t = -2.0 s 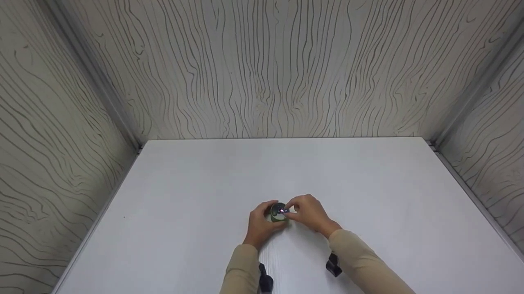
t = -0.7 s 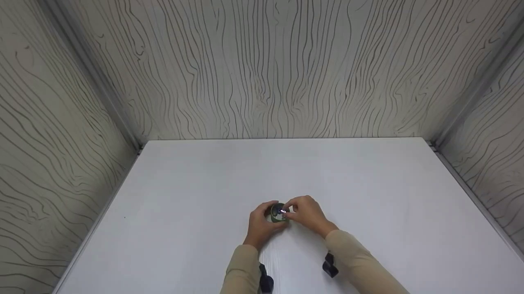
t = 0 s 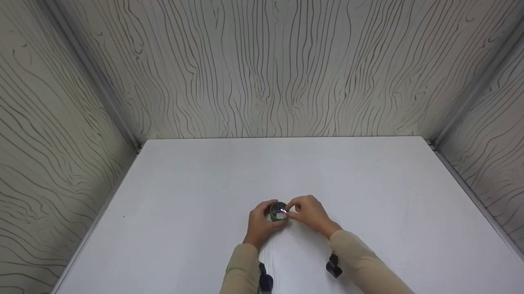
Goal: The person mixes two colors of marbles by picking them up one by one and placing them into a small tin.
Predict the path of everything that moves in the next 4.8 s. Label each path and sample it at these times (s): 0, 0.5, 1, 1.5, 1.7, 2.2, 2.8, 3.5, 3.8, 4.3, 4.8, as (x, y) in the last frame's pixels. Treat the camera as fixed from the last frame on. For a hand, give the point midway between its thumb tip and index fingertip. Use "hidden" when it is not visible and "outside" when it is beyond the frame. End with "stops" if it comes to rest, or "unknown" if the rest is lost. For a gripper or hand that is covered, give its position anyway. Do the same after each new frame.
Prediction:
right hand: (293, 218) (296, 218) (300, 219) (303, 221) stops

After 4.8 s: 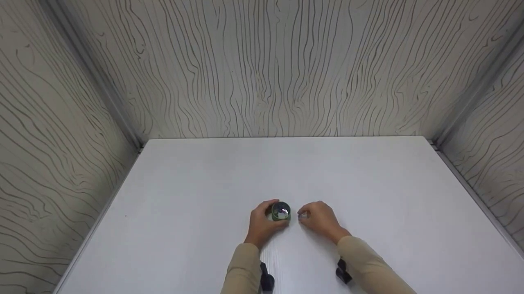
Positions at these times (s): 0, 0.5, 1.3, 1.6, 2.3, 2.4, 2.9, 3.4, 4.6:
green glass marble: (300, 216) (298, 214) (294, 210) (292, 209) (288, 208) (287, 208) (285, 210) hidden hidden
right hand: (306, 224) (304, 221) (300, 218) (298, 217) (293, 216) (293, 216) (291, 218) (295, 216) (307, 211)

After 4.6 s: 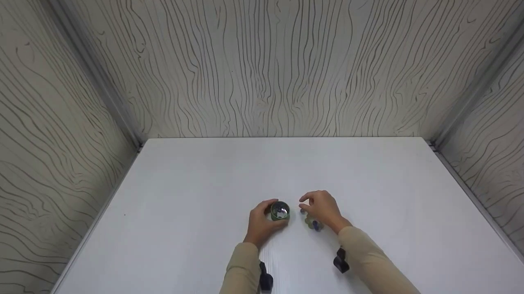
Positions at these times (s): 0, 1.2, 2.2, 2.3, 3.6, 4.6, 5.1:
blue glass marble: (302, 211) (302, 211) (302, 210) (302, 210) (303, 209) (296, 208) (291, 209)

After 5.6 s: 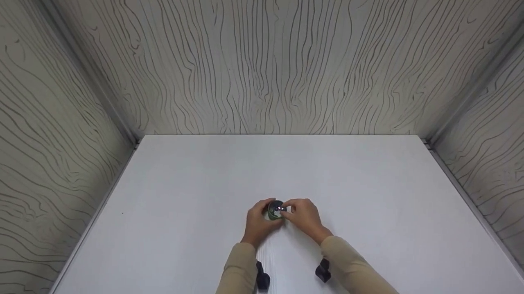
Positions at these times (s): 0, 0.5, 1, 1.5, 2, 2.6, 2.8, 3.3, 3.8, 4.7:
right hand: (289, 216) (287, 216) (290, 218) (296, 217) (308, 218) (317, 222) (319, 223) (325, 231) stops

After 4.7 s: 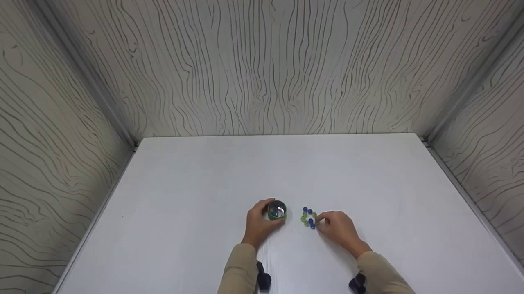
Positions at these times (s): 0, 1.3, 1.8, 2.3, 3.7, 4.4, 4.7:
green glass marble: (317, 223) (319, 223) (318, 223) (316, 222) (301, 215) (295, 211) (290, 211)
right hand: (324, 231) (325, 233) (325, 232) (322, 231) (307, 223) (301, 218) (296, 218)

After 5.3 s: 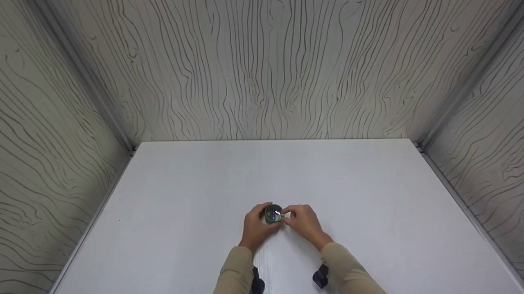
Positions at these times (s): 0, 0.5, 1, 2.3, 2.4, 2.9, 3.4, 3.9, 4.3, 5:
right hand: (289, 222) (287, 222) (287, 222) (293, 222) (294, 222) (301, 222) (308, 222) (315, 223) (318, 226) (321, 229)

